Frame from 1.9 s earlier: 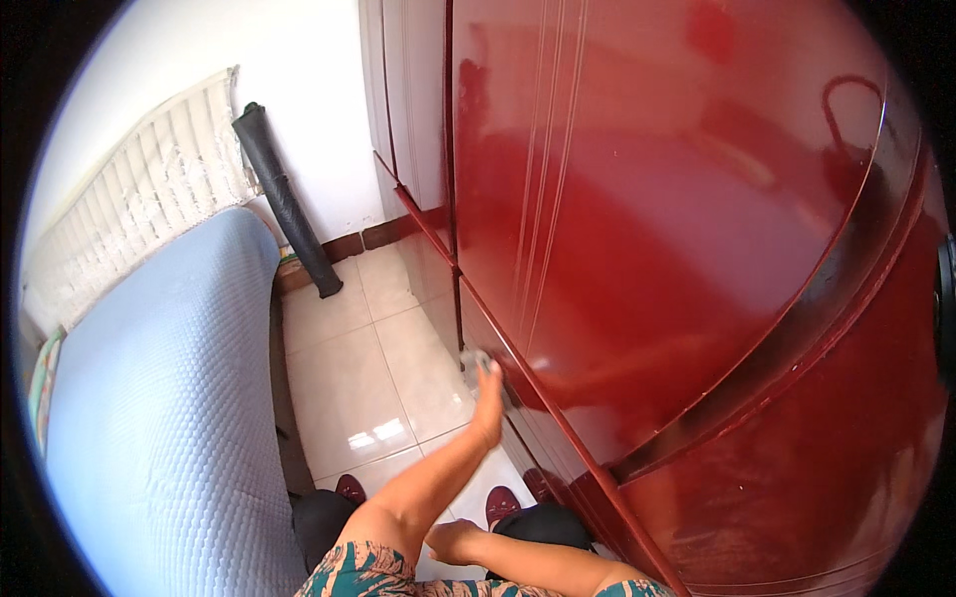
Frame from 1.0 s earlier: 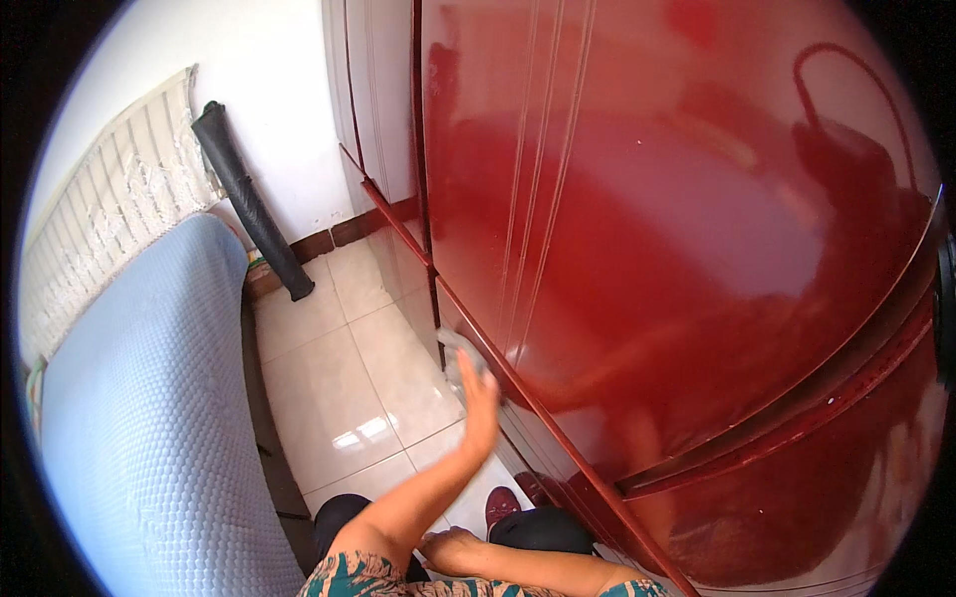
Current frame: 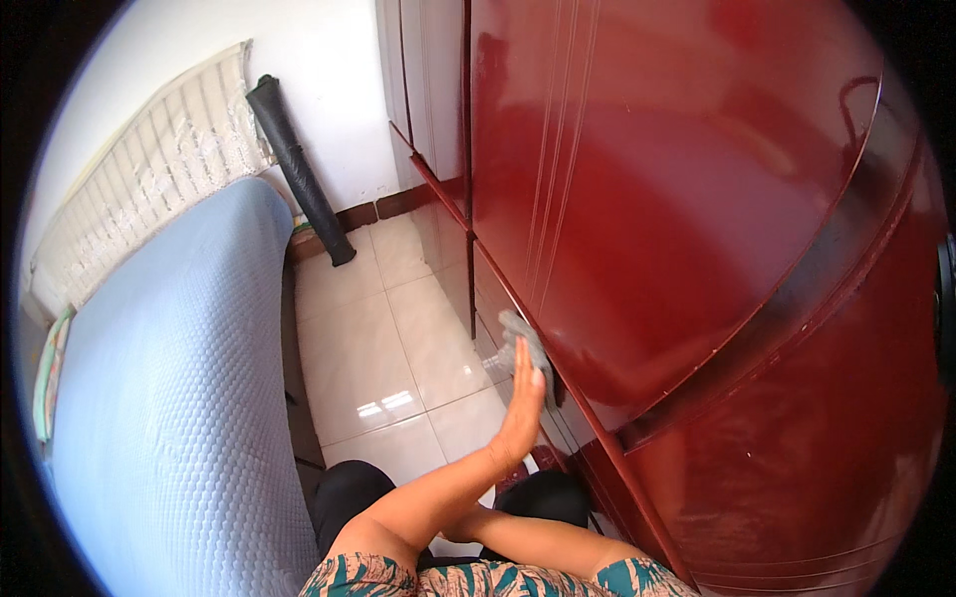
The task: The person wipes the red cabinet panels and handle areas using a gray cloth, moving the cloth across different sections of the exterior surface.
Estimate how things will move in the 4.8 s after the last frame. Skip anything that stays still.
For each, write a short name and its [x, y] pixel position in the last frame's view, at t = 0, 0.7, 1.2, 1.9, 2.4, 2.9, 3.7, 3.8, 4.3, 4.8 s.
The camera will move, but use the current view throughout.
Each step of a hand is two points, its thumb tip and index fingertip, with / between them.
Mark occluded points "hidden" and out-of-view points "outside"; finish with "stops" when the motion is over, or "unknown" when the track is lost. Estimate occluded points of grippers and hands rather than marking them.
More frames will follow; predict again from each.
gray cloth: [523, 343] [529, 395] [466, 289] [501, 368] [497, 424] [464, 461] [460, 441] [462, 442] [475, 465] [478, 427]
left hand: [526, 377]/[512, 345] [560, 428]/[528, 387] [472, 296]/[476, 289] [518, 383]/[503, 365] [475, 421]/[483, 403] [453, 542]/[453, 538] [488, 587]/[494, 584] [490, 589]/[496, 585] [493, 574]/[497, 571] [388, 470]/[387, 466]
right hand: [424, 524]/[417, 518] [421, 518]/[414, 512] [426, 528]/[426, 522] [421, 510]/[413, 498] [446, 508]/[437, 488] [483, 448]/[477, 440] [470, 435]/[466, 435] [471, 436]/[466, 438] [482, 457]/[476, 461] [473, 425]/[477, 419]

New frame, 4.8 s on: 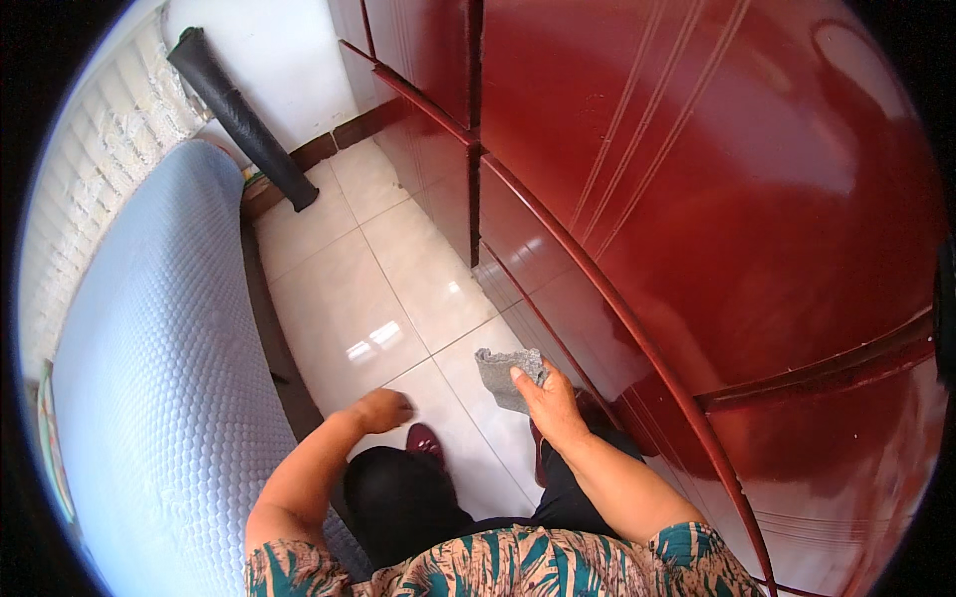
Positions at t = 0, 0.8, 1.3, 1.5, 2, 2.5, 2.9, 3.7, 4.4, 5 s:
gray cloth: [508, 376] [479, 409] [510, 429] [522, 425] [627, 154] [709, 145] [558, 113] [515, 88] [730, 339] [537, 225]
left hand: [406, 434]/[402, 429] [398, 565]/[398, 569] [403, 534]/[400, 536] [406, 525]/[403, 525] [418, 361]/[419, 340] [582, 455]/[577, 439] [574, 447]/[568, 429] [577, 449]/[572, 433] [573, 464]/[567, 442] [570, 474]/[570, 468]
right hand: [503, 376]/[504, 366] [484, 404]/[477, 398] [513, 433]/[508, 420] [529, 431]/[524, 417] [537, 252]/[513, 180] [694, 250]/[642, 175] [556, 195]/[518, 147] [519, 151]/[481, 110] [699, 392]/[682, 326] [523, 278]/[508, 237]

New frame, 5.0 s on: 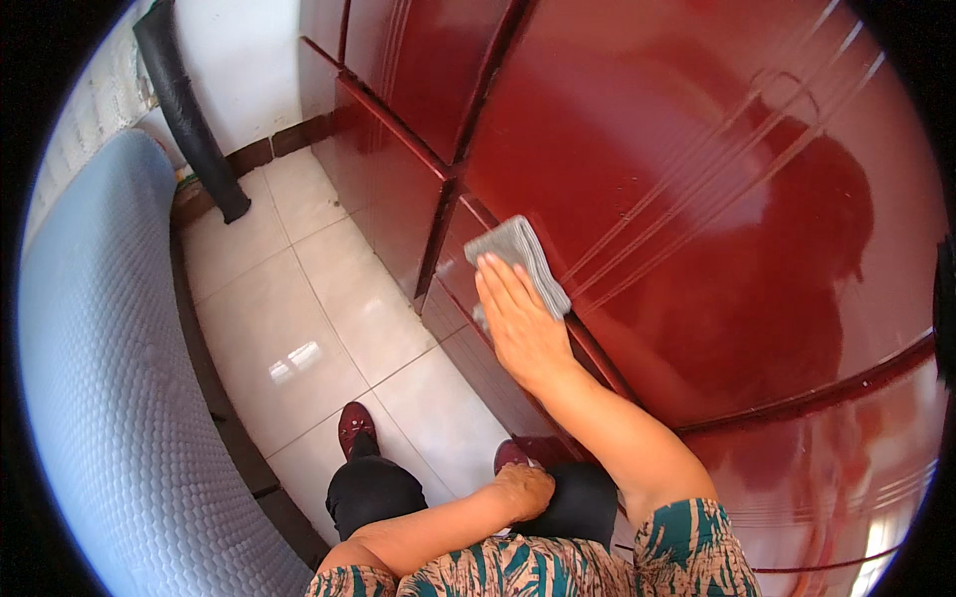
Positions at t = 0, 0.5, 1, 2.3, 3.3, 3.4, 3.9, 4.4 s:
gray cloth: [517, 266] [532, 373] [555, 408] [471, 321] [542, 436] [551, 442] [504, 414] [528, 437]
left hand: [537, 498]/[534, 493] [538, 496]/[535, 492] [378, 488]/[377, 466] [283, 553]/[261, 519] [266, 451]/[264, 432] [270, 452]/[269, 432] [344, 561]/[335, 544] [350, 559]/[339, 541]
right hand: [500, 317]/[487, 275] [524, 408]/[509, 378] [534, 442]/[524, 421] [462, 355]/[460, 348] [546, 468]/[532, 452] [551, 473]/[538, 458] [510, 447]/[500, 431] [535, 465]/[524, 449]

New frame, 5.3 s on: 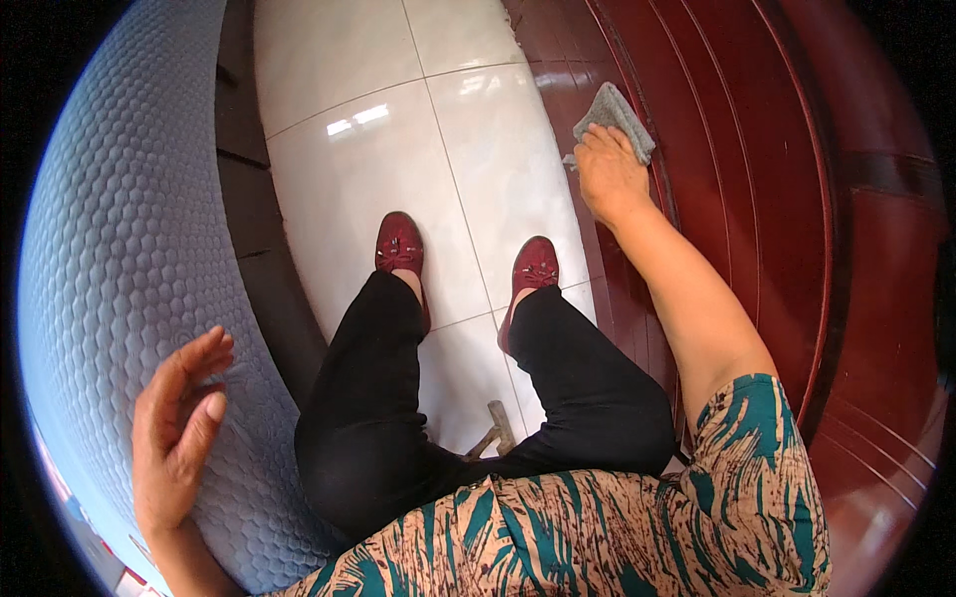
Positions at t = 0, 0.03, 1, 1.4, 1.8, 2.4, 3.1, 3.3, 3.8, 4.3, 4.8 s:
gray cloth: [614, 122] [616, 121] [618, 212] [672, 236] [622, 164] [492, 82] [475, 126] [468, 171] [455, 165] [445, 176] [491, 173]
left hand: [224, 400]/[218, 340] [227, 398]/[220, 337] [211, 259]/[226, 236] [201, 250]/[213, 229] [196, 258]/[209, 236] [176, 283]/[185, 262] [163, 250]/[162, 240] [173, 265]/[168, 240] [336, 403]/[324, 379] [297, 363]/[296, 354] [306, 402]/[295, 375]
right hand: [587, 162]/[585, 156] [590, 160]/[586, 155] [604, 252]/[601, 235] [651, 263]/[636, 246] [646, 172]/[626, 146] [508, 86]/[489, 72] [489, 124]/[467, 121] [486, 161]/[466, 160] [478, 159]/[454, 147] [472, 175]/[445, 157] [511, 175]/[492, 157]

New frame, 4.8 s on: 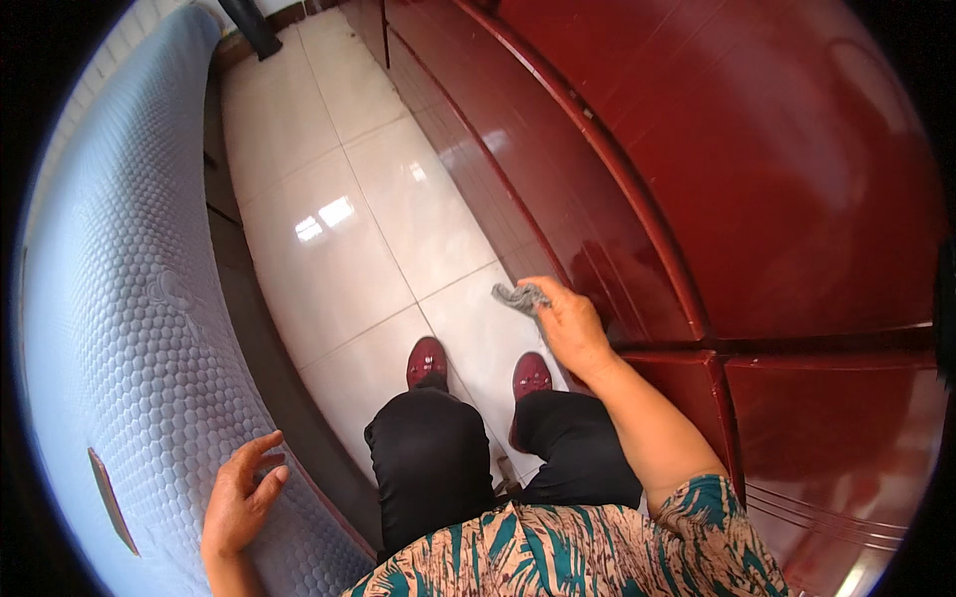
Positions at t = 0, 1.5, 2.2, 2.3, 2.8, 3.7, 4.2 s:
gray cloth: [520, 297] [436, 247] [486, 302] [491, 300] [580, 286] [471, 146] [553, 174]
left hand: [286, 473]/[277, 440] [389, 502]/[383, 498] [397, 452]/[391, 455] [396, 448]/[391, 452] [407, 255]/[413, 262] [486, 179]/[477, 152] [603, 206]/[550, 166]
right hand: [539, 304]/[526, 281] [464, 251]/[449, 224] [513, 310]/[495, 281] [519, 309]/[501, 280] [594, 312]/[598, 277] [833, 433]/[870, 455] [840, 443]/[876, 463]

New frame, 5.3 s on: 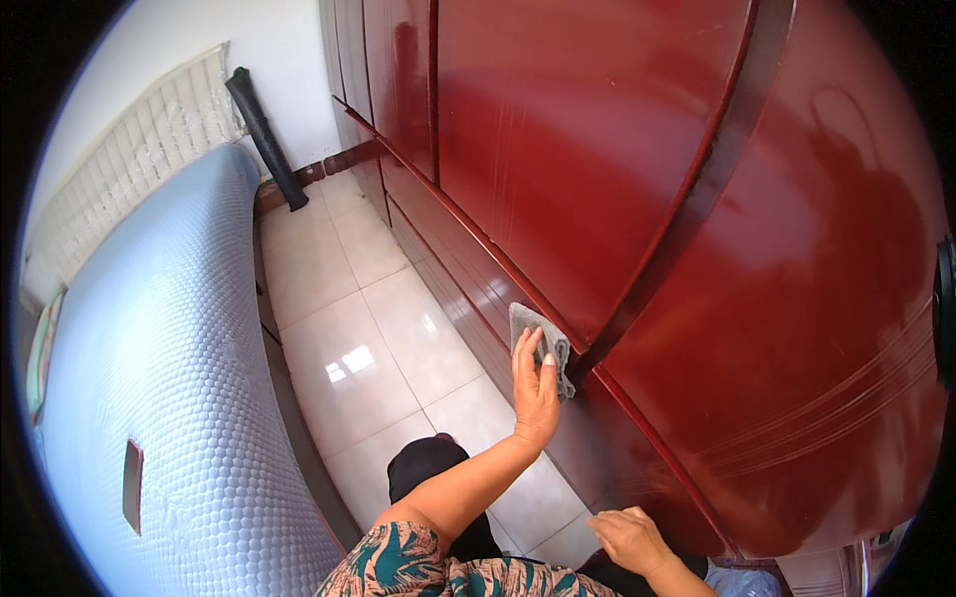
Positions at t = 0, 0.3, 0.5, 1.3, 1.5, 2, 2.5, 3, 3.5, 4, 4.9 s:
gray cloth: [539, 340] [524, 319] [487, 272] [476, 302] [531, 354] [474, 276] [456, 307] [524, 398] [460, 322] [508, 398] [564, 439]
left hand: [548, 360]/[539, 331] [543, 343]/[526, 318] [502, 282]/[479, 267] [487, 311]/[471, 301] [555, 372]/[526, 349] [489, 289]/[470, 275] [466, 312]/[452, 307] [537, 398]/[519, 395] [461, 323]/[460, 321] [505, 397]/[520, 400] [570, 433]/[555, 423]
right hand: [599, 533]/[592, 521] [598, 544]/[595, 531] [600, 553]/[608, 549] [598, 556]/[599, 547] [597, 561]/[597, 540] [600, 567]/[604, 555] [624, 544]/[623, 539] [597, 561]/[599, 547] [622, 552]/[621, 543] [607, 561]/[609, 547] [575, 560]/[578, 541]

